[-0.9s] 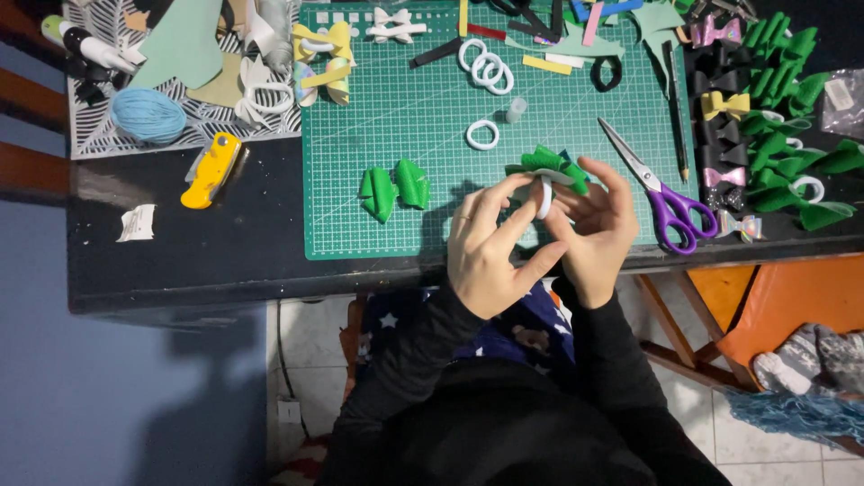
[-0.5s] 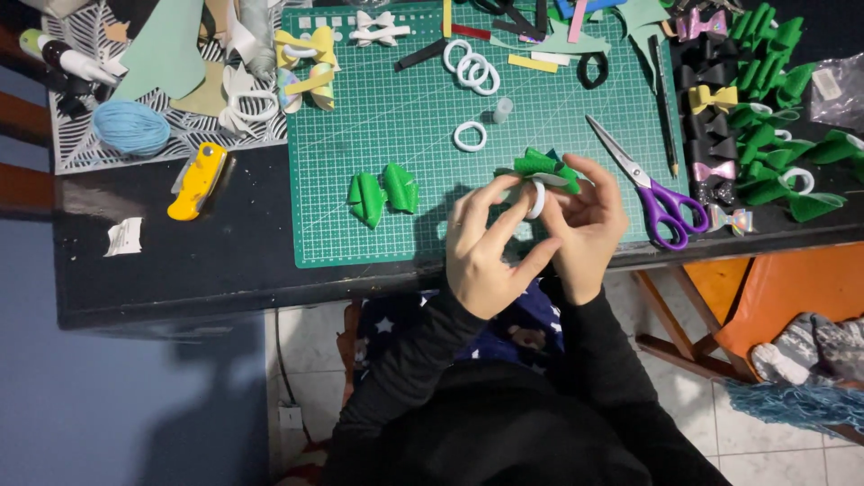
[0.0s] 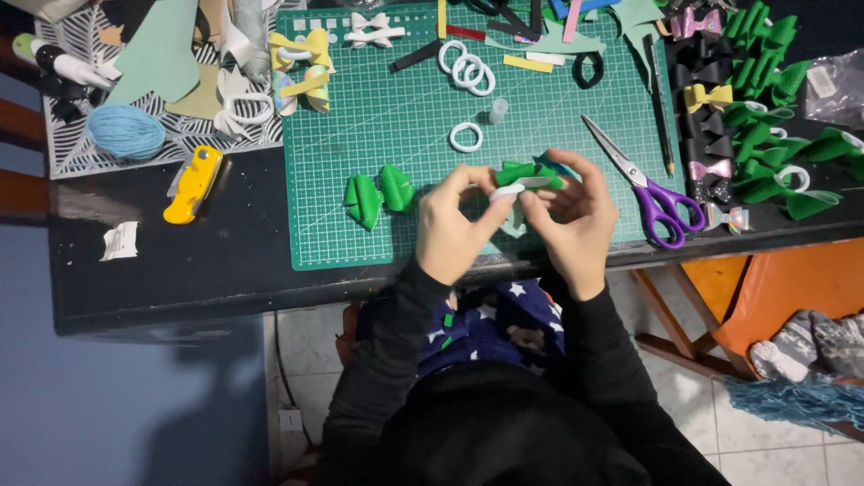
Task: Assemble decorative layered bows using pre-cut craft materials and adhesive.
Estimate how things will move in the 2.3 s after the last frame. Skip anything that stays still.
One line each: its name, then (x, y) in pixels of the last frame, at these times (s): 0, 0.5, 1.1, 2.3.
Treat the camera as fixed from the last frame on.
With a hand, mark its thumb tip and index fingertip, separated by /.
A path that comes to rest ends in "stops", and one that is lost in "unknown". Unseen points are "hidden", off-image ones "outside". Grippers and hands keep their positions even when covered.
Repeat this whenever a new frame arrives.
green layered bow with white hair tie: (522, 182) (512, 182) (509, 180) (501, 187)
right hand: (527, 194)/(558, 149) (520, 196)/(563, 150) (526, 194)/(565, 161) (659, 226)/(666, 182)

